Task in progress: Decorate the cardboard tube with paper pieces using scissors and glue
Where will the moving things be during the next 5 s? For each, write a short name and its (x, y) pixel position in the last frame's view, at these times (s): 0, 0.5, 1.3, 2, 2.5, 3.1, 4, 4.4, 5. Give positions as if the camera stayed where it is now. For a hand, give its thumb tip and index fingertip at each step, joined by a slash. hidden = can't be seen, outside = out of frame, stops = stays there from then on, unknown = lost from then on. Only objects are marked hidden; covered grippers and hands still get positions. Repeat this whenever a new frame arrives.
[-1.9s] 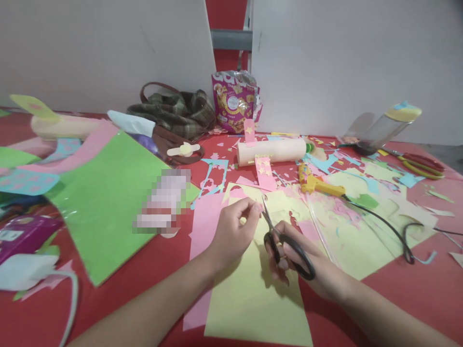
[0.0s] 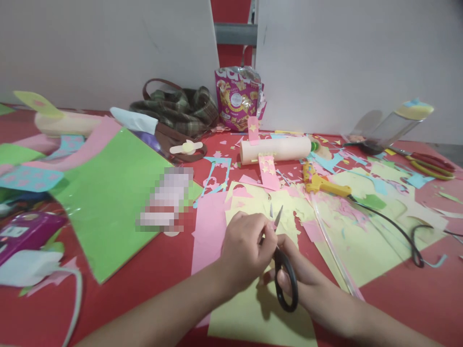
black-handled scissors: (279, 253) (282, 251) (282, 251) (283, 248) (283, 243) (285, 243) (282, 236) (282, 240) (281, 252)
tiny pink paper cutout: (273, 228) (272, 225) (273, 224) (273, 224) (271, 220) (272, 221) (270, 215) (271, 219) (275, 228)
left hand: (268, 226)/(267, 242) (267, 223)/(264, 245) (267, 221)/(265, 243) (269, 221)/(265, 241) (270, 215)/(265, 235) (269, 217)/(266, 236) (271, 213)/(268, 234) (271, 218)/(271, 236) (269, 226)/(268, 248)
right hand: (276, 268)/(270, 263) (284, 263)/(267, 257) (288, 264)/(271, 265) (300, 266)/(271, 262) (300, 250)/(283, 262) (306, 250)/(284, 258) (297, 235)/(283, 250) (289, 247)/(280, 253) (278, 266)/(272, 260)

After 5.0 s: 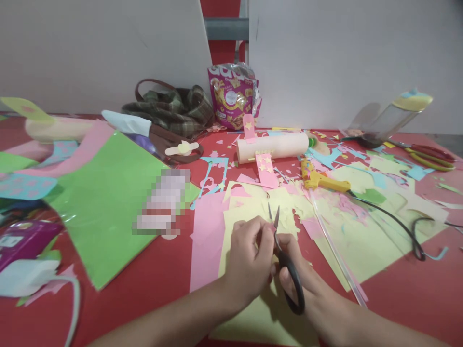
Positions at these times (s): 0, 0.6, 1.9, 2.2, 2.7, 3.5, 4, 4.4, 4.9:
black-handled scissors: (280, 252) (280, 252) (306, 222) (308, 218) (307, 217) (308, 218) (307, 217) (293, 223) (289, 222)
tiny pink paper cutout: (273, 227) (272, 227) (284, 238) (284, 234) (286, 233) (287, 233) (282, 228) (272, 192) (269, 182)
left hand: (267, 226)/(266, 248) (266, 226)/(265, 248) (277, 231)/(276, 250) (278, 227)/(278, 242) (285, 229)/(280, 250) (288, 231)/(284, 250) (283, 223)/(274, 245) (269, 191)/(262, 210) (271, 182)/(259, 198)
right hand: (277, 266)/(270, 260) (278, 261)/(271, 260) (287, 235)/(308, 220) (291, 227)/(310, 218) (290, 226)/(308, 218) (290, 227)/(310, 220) (289, 228)/(306, 220) (290, 230)/(299, 226) (299, 235)/(290, 227)

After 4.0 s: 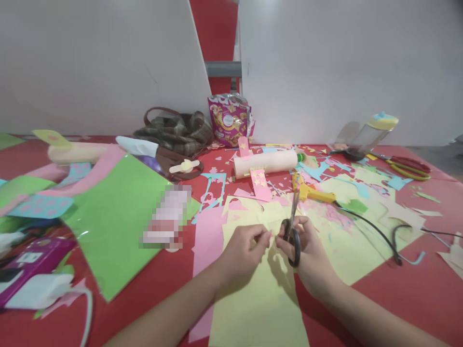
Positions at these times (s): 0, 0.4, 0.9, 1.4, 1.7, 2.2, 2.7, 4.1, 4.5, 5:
black-handled scissors: (292, 227) (279, 233) (276, 233) (276, 233) (276, 234) (280, 251) (281, 248) stops
tiny pink paper cutout: (271, 238) (261, 206) (259, 198) (258, 195) (257, 197) (267, 214) (271, 221) (266, 224) (265, 222) (269, 220)
left hand: (272, 234)/(265, 253) (259, 206)/(253, 222) (260, 198)/(251, 212) (259, 192)/(249, 209) (257, 195)/(247, 211) (265, 214)/(255, 230) (268, 221)/(261, 237) (264, 224)/(251, 235) (263, 223)/(249, 233) (269, 221)/(256, 232)
right hand: (277, 238)/(291, 231) (277, 239)/(285, 236) (283, 243)/(278, 237) (278, 242)/(280, 239) (280, 246)/(280, 245) (297, 276)/(280, 260) (299, 269)/(283, 260) (294, 265)/(282, 261) (293, 265)/(283, 261) (293, 261)/(283, 257)

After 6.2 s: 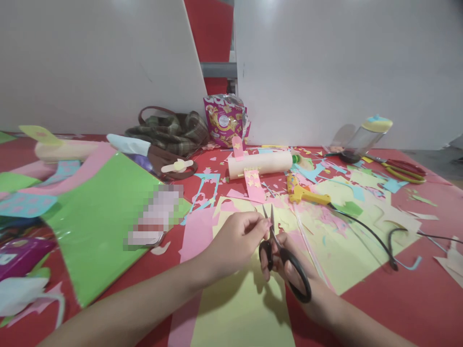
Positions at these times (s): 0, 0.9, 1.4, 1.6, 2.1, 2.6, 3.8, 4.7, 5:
black-handled scissors: (276, 247) (275, 249) (274, 249) (273, 248) (286, 236) (291, 230) (283, 237) (284, 236) (287, 236)
tiny pink paper cutout: (268, 224) (270, 227) (269, 225) (268, 225) (273, 239) (270, 244) (265, 249) (265, 249) (267, 245)
left hand: (273, 221)/(263, 244) (273, 224)/(267, 247) (273, 223)/(263, 247) (272, 223)/(261, 246) (274, 236)/(268, 258) (275, 239)/(265, 255) (212, 220)/(210, 228) (226, 230)/(222, 223) (241, 236)/(243, 222)
right hand: (287, 262)/(274, 260) (282, 260)/(277, 261) (278, 260)/(278, 264) (278, 259)/(277, 263) (281, 247)/(286, 242) (274, 243)/(288, 232) (268, 248)/(283, 238) (270, 248)/(282, 238) (270, 245)/(288, 237)

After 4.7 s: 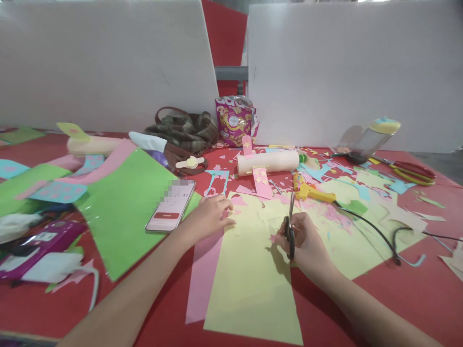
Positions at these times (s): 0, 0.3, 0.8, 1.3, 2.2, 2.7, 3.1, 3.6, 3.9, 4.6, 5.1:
black-handled scissors: (290, 227) (294, 227) (295, 226) (294, 223) (299, 222) (292, 225) (290, 225) (287, 228) (289, 226) (301, 216) (299, 217)
tiny pink paper cutout: (273, 238) (275, 234) (276, 233) (276, 230) (279, 227) (278, 228) (278, 229) (279, 231) (275, 229) (279, 226) (277, 225)
small yellow paper piece: hidden hidden (276, 208) (280, 201) (272, 215) (270, 222) (271, 216) (271, 216) (272, 216) (284, 208) (283, 208)
left hand: (236, 221)/(232, 215) (250, 227)/(251, 215) (270, 218)/(271, 208) (277, 211)/(274, 206) (276, 218)/(266, 220) (275, 217)/(268, 221) (281, 221)/(274, 216) (275, 218)/(275, 215) (276, 218)/(277, 217) (281, 226)/(278, 229) (279, 223)/(274, 228)
right hand: (277, 237)/(289, 229) (278, 234)/(294, 228) (278, 234)/(294, 228) (278, 230)/(294, 224) (284, 229)/(299, 223) (284, 233)/(292, 223) (285, 232)/(292, 224) (284, 234)/(290, 224) (281, 232)/(290, 223) (282, 225)/(298, 215) (282, 221)/(297, 215)

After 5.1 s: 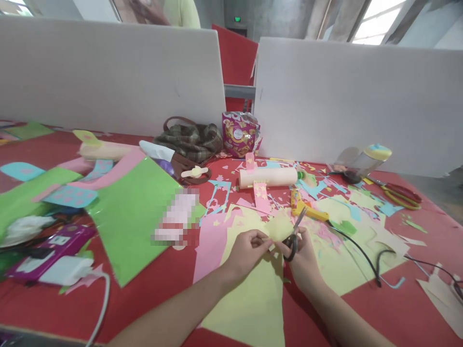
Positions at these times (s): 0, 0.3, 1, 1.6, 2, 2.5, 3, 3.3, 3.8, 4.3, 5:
black-handled scissors: (293, 237) (293, 240) (295, 240) (279, 243) (281, 241) (280, 241) (278, 246) (276, 252) (272, 257) (272, 256) (287, 247)
tiny pink paper cutout: (273, 243) (274, 245) (273, 246) (262, 211) (274, 222) (274, 222) (271, 221) (267, 223) (261, 227) (260, 230) (272, 256)
small yellow paper piece: (279, 227) (281, 231) (281, 234) (268, 195) (282, 208) (281, 208) (281, 211) (280, 216) (276, 221) (277, 229) (276, 232)
left hand: (275, 242)/(270, 246) (276, 244)/(272, 248) (276, 243)/(274, 250) (264, 208)/(259, 214) (276, 219)/(270, 224) (276, 219)/(269, 228) (273, 221)/(267, 229) (271, 223)/(264, 230) (263, 228)/(257, 233) (262, 233)/(255, 235) (272, 262)/(268, 268)
right hand: (278, 241)/(292, 235) (277, 243)/(291, 236) (278, 244)/(292, 236) (284, 258)/(280, 249) (285, 252)/(279, 248) (283, 248)/(280, 249) (281, 254)/(280, 253) (278, 259)/(279, 258) (273, 265)/(280, 266) (270, 264)/(279, 264) (273, 255)/(286, 248)

